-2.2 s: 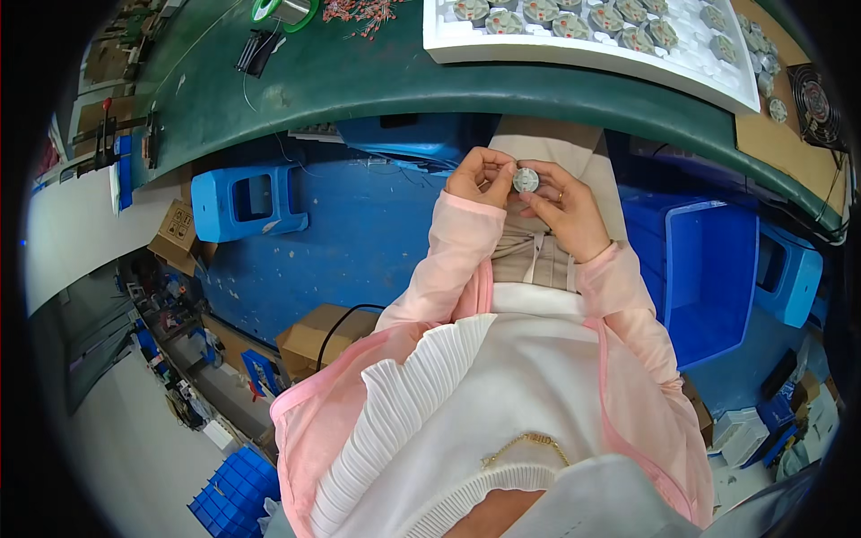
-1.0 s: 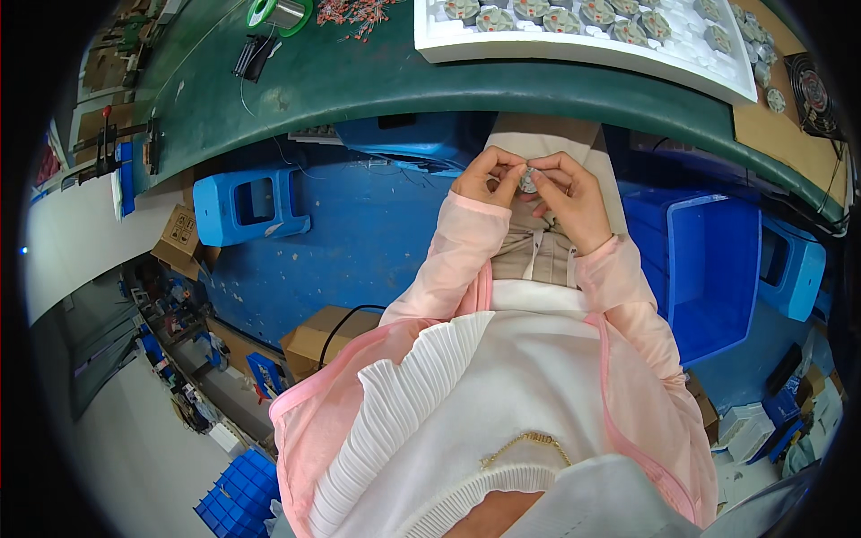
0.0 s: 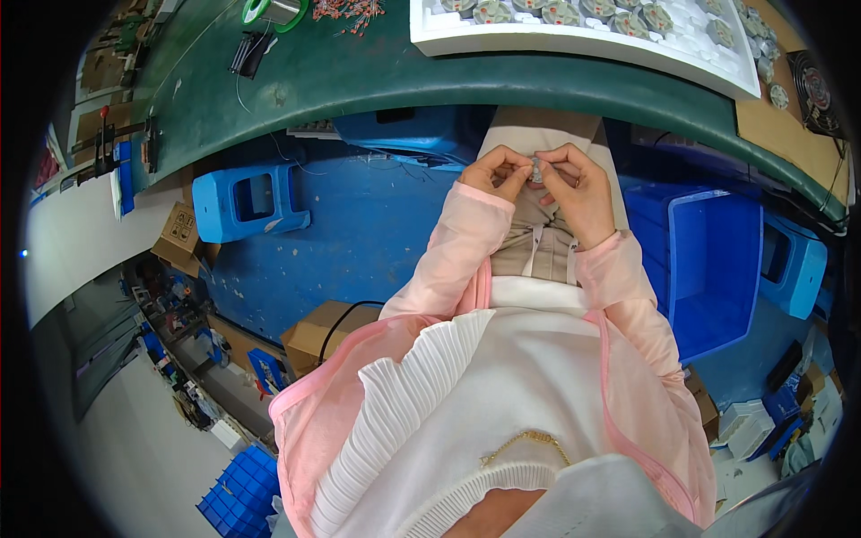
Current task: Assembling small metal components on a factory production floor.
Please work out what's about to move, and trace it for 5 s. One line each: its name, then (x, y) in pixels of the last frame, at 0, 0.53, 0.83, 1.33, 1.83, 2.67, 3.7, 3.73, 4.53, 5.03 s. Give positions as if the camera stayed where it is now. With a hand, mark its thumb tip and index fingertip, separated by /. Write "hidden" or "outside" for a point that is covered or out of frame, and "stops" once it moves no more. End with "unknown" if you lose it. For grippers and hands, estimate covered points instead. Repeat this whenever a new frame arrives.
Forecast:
small round metal motor: (537, 171) (537, 176) (552, 174) (707, 30) outside stops
left hand: (527, 175)/(528, 170) (527, 182)/(533, 175) (532, 180)/(542, 164) (526, 171)/(538, 161) (526, 174)/(537, 165) (492, 147)/(501, 135) (452, 117)/(452, 111) (484, 141)/(485, 133) (526, 176)/(525, 166) (522, 171)/(522, 162)
right hand: (540, 170)/(538, 165) (544, 169)/(536, 165) (560, 167)/(549, 159) (687, 60)/(688, 20) outside outside (560, 187)/(548, 161) (558, 185)/(547, 159) (538, 189)/(537, 186) (543, 195)/(541, 172)

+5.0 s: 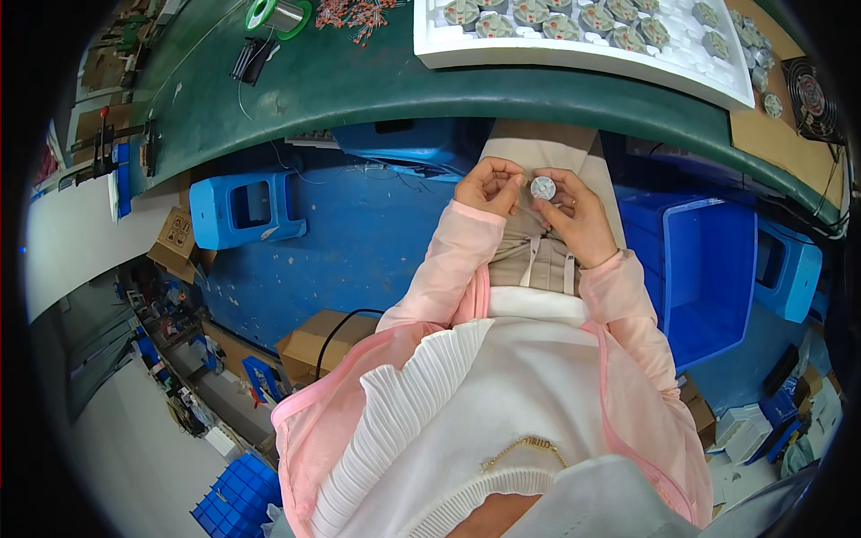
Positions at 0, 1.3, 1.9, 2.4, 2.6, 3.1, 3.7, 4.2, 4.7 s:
small round metal motor: (542, 188) (536, 194) (539, 187) (541, 187) (540, 192) (545, 192) (645, 160) outside outside
left hand: (519, 182)/(520, 174) (525, 186)/(526, 179) (529, 188)/(530, 183) (526, 191)/(529, 184) (525, 193)/(531, 185) (530, 200)/(542, 191) (523, 182)/(536, 172) stops
right hand: (540, 206)/(538, 183) (539, 197)/(533, 178) (542, 187)/(537, 176) (545, 184)/(537, 174) (546, 185)/(534, 177) (547, 186)/(534, 178) (636, 189)/(628, 143) (669, 15)/outside (707, 24)/(708, 4)

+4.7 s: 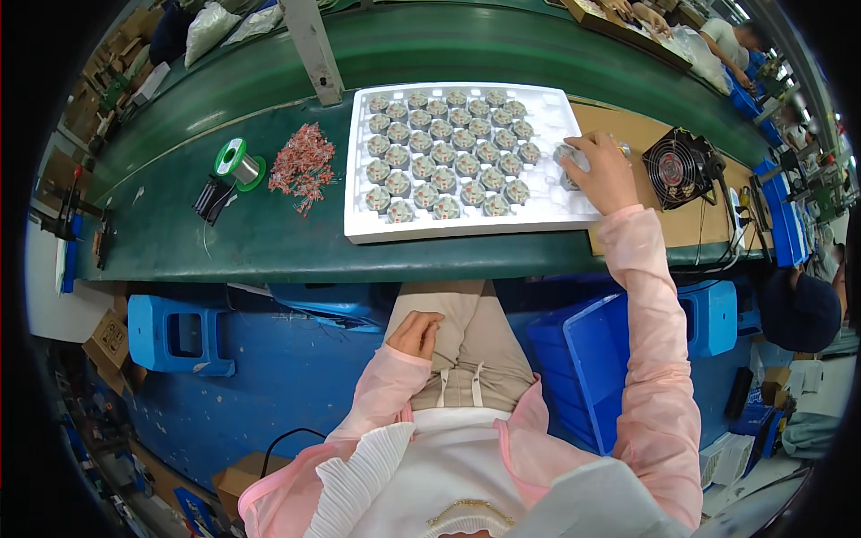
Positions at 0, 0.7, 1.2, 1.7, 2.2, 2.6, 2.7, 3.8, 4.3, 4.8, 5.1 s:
small round metal motor: (564, 155) (591, 161) (471, 320) (453, 323) (451, 334) (444, 330) stops
left hand: (433, 330)/(442, 319) (318, 266)/(318, 256) (310, 230)/(305, 230) (397, 318)/(396, 307) (426, 338)/(428, 329) (422, 335)/(423, 327) (421, 331)/(419, 323) (428, 333)/(430, 330) stops
right hand: (568, 158)/(571, 138) (597, 169)/(594, 153) (481, 325)/(462, 306) (447, 330)/(442, 317) (437, 341)/(438, 336) (439, 340)/(437, 327) (438, 344)/(434, 326) (441, 333)/(433, 322) (443, 330)/(437, 322) (441, 329)/(436, 321) (446, 324)/(439, 318)

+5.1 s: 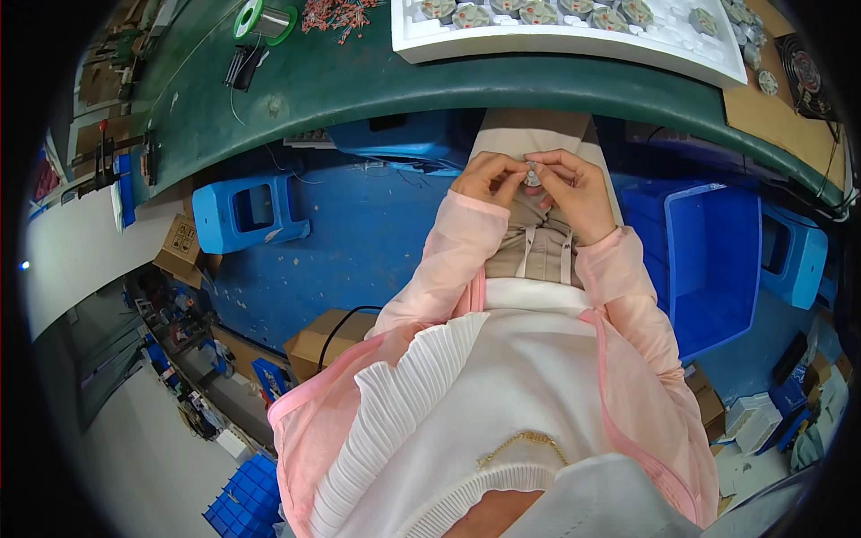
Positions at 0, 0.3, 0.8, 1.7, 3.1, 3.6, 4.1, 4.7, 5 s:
small round metal motor: (533, 176) (534, 181) (542, 174) (656, 4) stops
small round metal motor: (704, 22) (704, 22) (704, 22) hidden (637, 128) (545, 175) (541, 183) (522, 180) (521, 182)
left hand: (520, 182)/(521, 173) (520, 187)/(530, 177) (523, 185)/(533, 170) (517, 177)/(524, 166) (346, 41)/(339, 49) (402, 109)/(401, 100) (507, 184)/(509, 170) (507, 175)/(505, 166) (509, 175)/(507, 169)
right hand: (537, 171)/(528, 163) (539, 174)/(526, 167) (554, 167)/(540, 159) (664, 23)/outside (644, 151)/(636, 100) (552, 188)/(538, 161) (521, 191)/(521, 185) (519, 201)/(518, 172) (521, 202)/(517, 171)

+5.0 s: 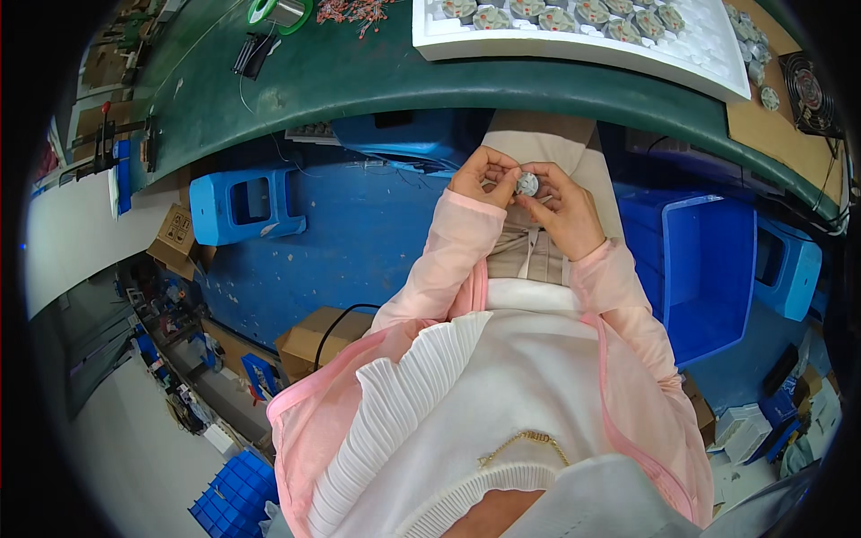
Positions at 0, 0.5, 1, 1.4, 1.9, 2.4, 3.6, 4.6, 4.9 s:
small round metal motor: (526, 184) (526, 184) (532, 185) (533, 180) (536, 179) (542, 178) (675, 51) stops
small round metal motor: (770, 98) (770, 98) (770, 98) (770, 98) (770, 98) (770, 98) (770, 98) (768, 151) (712, 160)
left hand: (515, 176)/(513, 170) (519, 176)/(515, 170) (519, 186)/(521, 182) (523, 182)/(523, 177) (522, 185)/(526, 174) (531, 192)/(542, 180) (533, 180)/(541, 167) (369, 88)/(369, 79) (365, 48)/(360, 49)
right hand: (525, 204)/(523, 173) (526, 202)/(524, 172) (537, 184)/(528, 174) (538, 181)/(531, 171) (543, 174)/(531, 165) (546, 176)/(532, 167) (679, 65)/(671, 43) (769, 152)/(764, 133) (716, 174)/(709, 136)

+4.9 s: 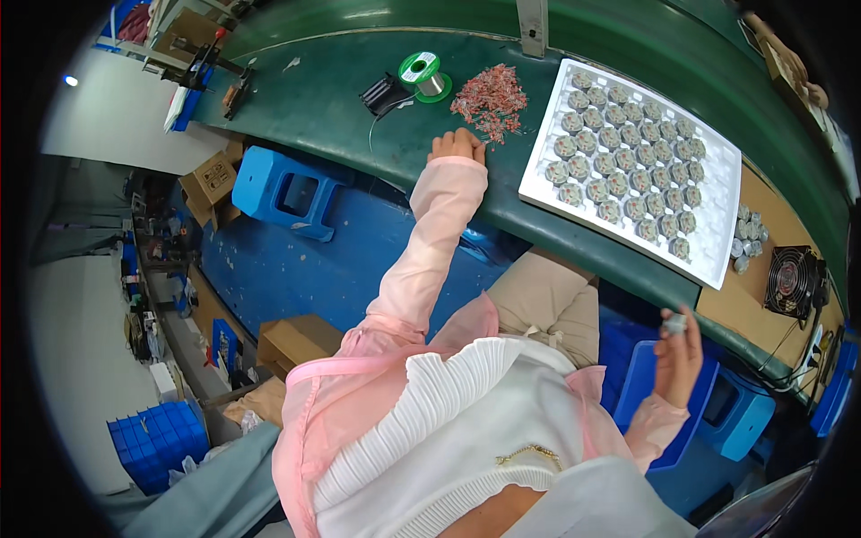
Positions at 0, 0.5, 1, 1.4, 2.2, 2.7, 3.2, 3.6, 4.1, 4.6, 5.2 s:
small round metal motor: (675, 324) (554, 279) (572, 309) (568, 316) (560, 299) (563, 299) (568, 295) (573, 296) (575, 296) (667, 283) (708, 147)
left hand: (475, 148)/(471, 147) (484, 200)/(489, 193) (547, 295)/(553, 288) (547, 299)/(551, 292) (555, 288)/(557, 283) (561, 291)/(561, 288) (563, 294)/(564, 290) (562, 295)/(568, 292) (564, 301)/(577, 295) (564, 293)/(575, 291) (567, 302)/(577, 300)
right hand: (674, 334)/(682, 306) (552, 291)/(555, 264) (554, 305)/(559, 301) (554, 313)/(562, 302) (549, 311)/(563, 291) (566, 299)/(569, 287) (571, 296)/(573, 289) (578, 296)/(577, 286) (579, 298)/(578, 287) (661, 300)/(675, 269) (709, 155)/(714, 143)

